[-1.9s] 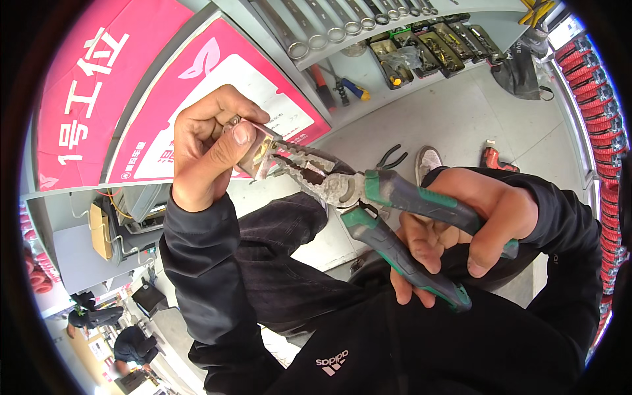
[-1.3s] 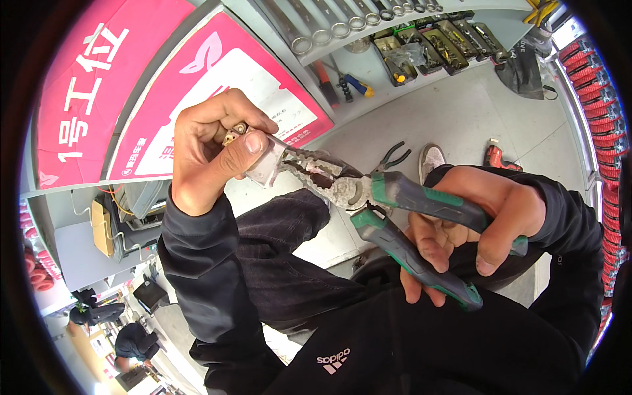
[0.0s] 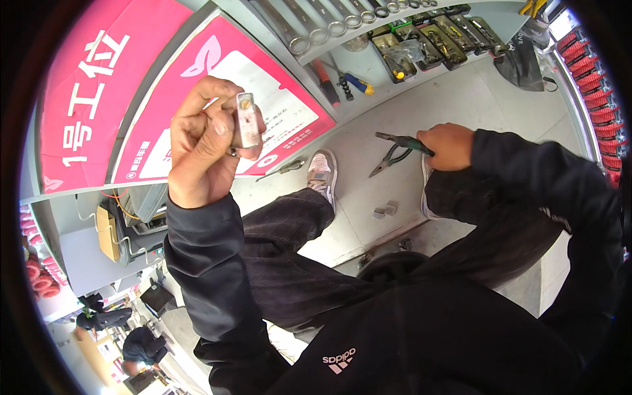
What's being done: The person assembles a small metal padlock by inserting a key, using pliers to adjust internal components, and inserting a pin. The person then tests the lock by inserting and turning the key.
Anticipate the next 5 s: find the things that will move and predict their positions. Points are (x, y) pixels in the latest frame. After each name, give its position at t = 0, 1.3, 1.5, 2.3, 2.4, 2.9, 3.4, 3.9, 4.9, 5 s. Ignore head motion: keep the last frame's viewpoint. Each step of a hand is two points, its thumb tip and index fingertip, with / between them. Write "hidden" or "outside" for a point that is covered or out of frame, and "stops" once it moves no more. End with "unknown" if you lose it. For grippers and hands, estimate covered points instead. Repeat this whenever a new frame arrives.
small silver metal lock body: (246, 120) (324, 202) (277, 162) (355, 174) (372, 157) (324, 172) (327, 241) (287, 269) (243, 223) (228, 233)
green and black combination pliers: (408, 142) (419, 132) stops
long screwdriver with blue and yellow handle: (346, 76) (346, 76) (346, 76) (346, 76) (346, 76) (346, 76) (346, 76) (345, 78) (430, 169) (431, 180)
left hand: (215, 119)/(241, 90) (290, 202)/(315, 171) (268, 167)/(274, 150) (345, 183)/(352, 164) (363, 167)/(371, 151) (313, 182)/(321, 163) (318, 247)/(324, 235) (285, 273)/(286, 265) (242, 225)/(246, 214) (220, 234)/(229, 219)
right hand: (434, 156)/(431, 147) (347, 206)/(342, 175) (432, 83)/(430, 76) (485, 103)/(480, 94) (490, 100)/(486, 92) (482, 106)/(475, 96) (468, 129)/(461, 118) (365, 90)/(364, 84) (529, 200)/(507, 183) (540, 236)/(522, 207)

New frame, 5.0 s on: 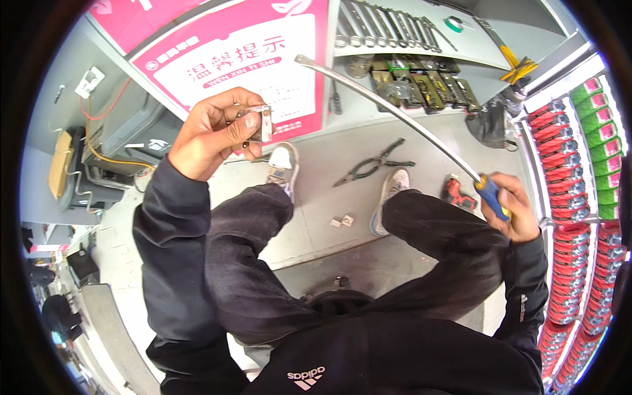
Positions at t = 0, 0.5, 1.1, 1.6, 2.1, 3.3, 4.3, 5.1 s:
small silver metal lock body: (258, 122) (251, 127) (242, 126) (244, 132) (245, 136) (310, 137) (351, 191) (327, 186)
long screwdriver with blue and yellow handle: (430, 136) (401, 166) (390, 173) (386, 177) (386, 178) (421, 123) (358, 99) (358, 99)
left hand: (255, 115)/(263, 113) (241, 117)/(258, 106) (238, 121)/(252, 108) (250, 133)/(258, 120) (257, 129)/(261, 127) (319, 134)/(316, 135) (367, 194)/(340, 185) (334, 192)/(334, 182)
right hand: (505, 194)/(489, 179) (492, 204)/(471, 195) (491, 206)/(478, 200) (487, 206)/(476, 200) (479, 205)/(471, 198) (427, 133)/(423, 137) (431, 188)/(432, 180) (411, 268)/(409, 268)

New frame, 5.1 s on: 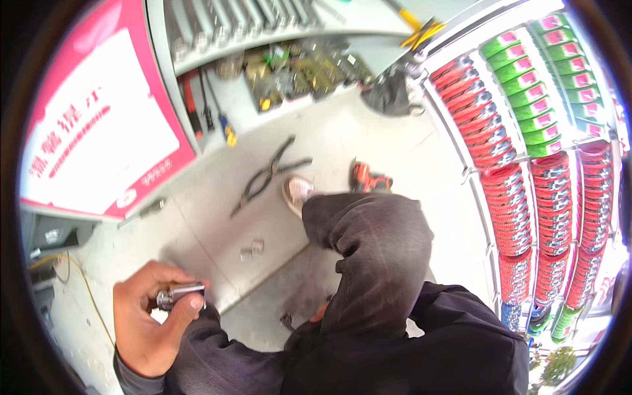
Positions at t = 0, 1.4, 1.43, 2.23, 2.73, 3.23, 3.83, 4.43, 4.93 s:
small silver metal lock body: (183, 295) (234, 258) (243, 257) (303, 331) (308, 328) (306, 340) (301, 340) (306, 336) (304, 323)
left hand: (194, 298)/(188, 286) (241, 253)/(237, 246) (251, 256)/(246, 249) (309, 324)/(297, 325) (309, 318)/(295, 323) (305, 330)/(281, 334) (302, 330)/(272, 333) (306, 324)/(272, 327) (310, 310)/(282, 323)
right hand: (341, 263)/(339, 263) (342, 207)/(340, 208) (343, 207)/(341, 209) (365, 210)/(363, 211) (350, 219)/(350, 221) (349, 219)/(349, 221) (347, 215)/(346, 217) (312, 186)/(310, 186) (243, 101)/(245, 100)

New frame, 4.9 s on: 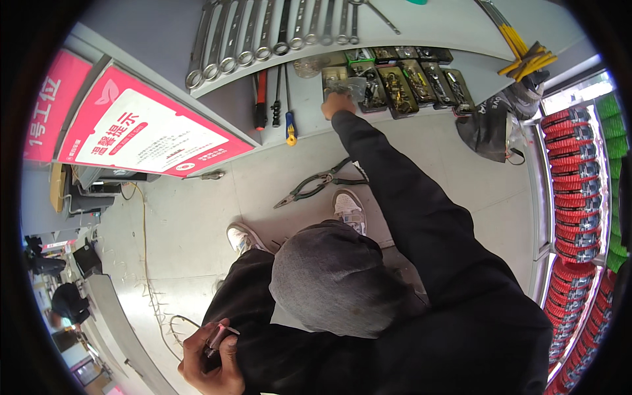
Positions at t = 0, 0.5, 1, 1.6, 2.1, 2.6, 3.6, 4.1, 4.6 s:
small silver metal lock body: (219, 338) (222, 337) (203, 352) (221, 387) (215, 390) (223, 386) (240, 369) (236, 367) (243, 367)
flat forked metal pry tool: hidden hidden (409, 142) outside outside outside (248, 376) (240, 389) (247, 378)
left hand: (228, 334)/(208, 327) (230, 333)/(214, 323) (191, 361)/(193, 332) outside/(216, 368) outside/(212, 370) (231, 393)/(224, 371) (252, 373)/(240, 354) (246, 378)/(226, 351) (257, 373)/(238, 353)
right hand: (327, 103)/(331, 101) (338, 84)/(345, 90) (405, 169)/(388, 157) outside/(265, 385) outside/(261, 393) (263, 383)/(274, 381) (268, 361)/(259, 345) (249, 365)/(264, 374) (258, 365)/(258, 346)

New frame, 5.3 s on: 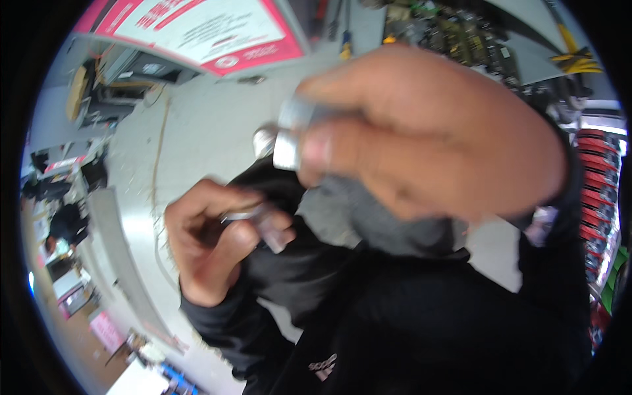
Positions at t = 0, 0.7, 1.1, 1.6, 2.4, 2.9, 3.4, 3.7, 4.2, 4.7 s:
small silver metal lock body: (259, 223) (243, 204) (168, 213) (160, 195) (162, 203) (161, 249) (181, 228) (190, 232) (193, 231) (198, 237)
green and black combination pliers: (392, 97) (392, 97) (392, 97) (392, 97) (411, 79) (428, 62) (370, 194) (338, 271) (329, 257) (328, 258)
flat forked metal pry tool: (301, 128) (371, 32) (361, 36) stops
left hand: (245, 228)/(252, 202) (206, 213)/(214, 187) (150, 208)/(166, 209) (145, 187)/(159, 182) (129, 204)/(157, 187) (139, 255)/(157, 216) (158, 238)/(177, 191) (172, 238)/(190, 193) (189, 231)/(195, 194) (198, 238)/(202, 203)
right hand: (330, 128)/(332, 134) (344, 47)/(343, 48) (389, 76)/(384, 64) (478, 181)/(477, 175) (404, 107)/(406, 100) (440, 106)/(435, 94) (456, 285)/(382, 297) (445, 328)/(387, 339) (453, 322)/(394, 327) (458, 318)/(390, 324)

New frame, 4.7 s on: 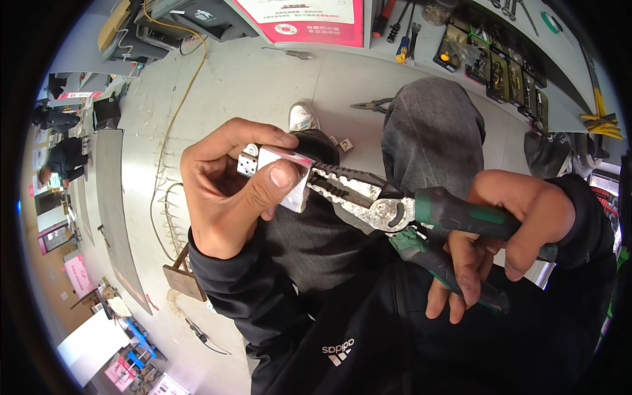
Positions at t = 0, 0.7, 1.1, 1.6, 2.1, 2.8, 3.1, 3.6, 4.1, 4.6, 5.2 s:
small silver metal lock body: (280, 175) (298, 179) (298, 172) (298, 160) (286, 158) (289, 165) (295, 162) (300, 143) (289, 152) (314, 139) (310, 152)
green and black combination pliers: (417, 223) (459, 205) (462, 198) (479, 181) (480, 185) (478, 189) (479, 183) (476, 156) hidden hidden hidden
left hand: (294, 173)/(288, 141) (323, 178)/(301, 155) (316, 166)/(301, 149) (313, 146)/(301, 136) (284, 150)/(279, 129) (302, 172)/(279, 137) (300, 152)/(290, 134) (281, 106)/(296, 112) (261, 112)/(292, 115) (292, 107)/(307, 102) (307, 129)/(304, 113)
right hand: (520, 282)/(466, 290) (518, 279)/(483, 280) (506, 272)/(481, 275) (505, 263)/(496, 266) (509, 275)/(497, 280) (515, 272)/(502, 278) (512, 265)/(498, 272) (506, 237)/(489, 228) (471, 172)/(477, 168) (481, 117)/(484, 120) (354, 143)/(361, 132)

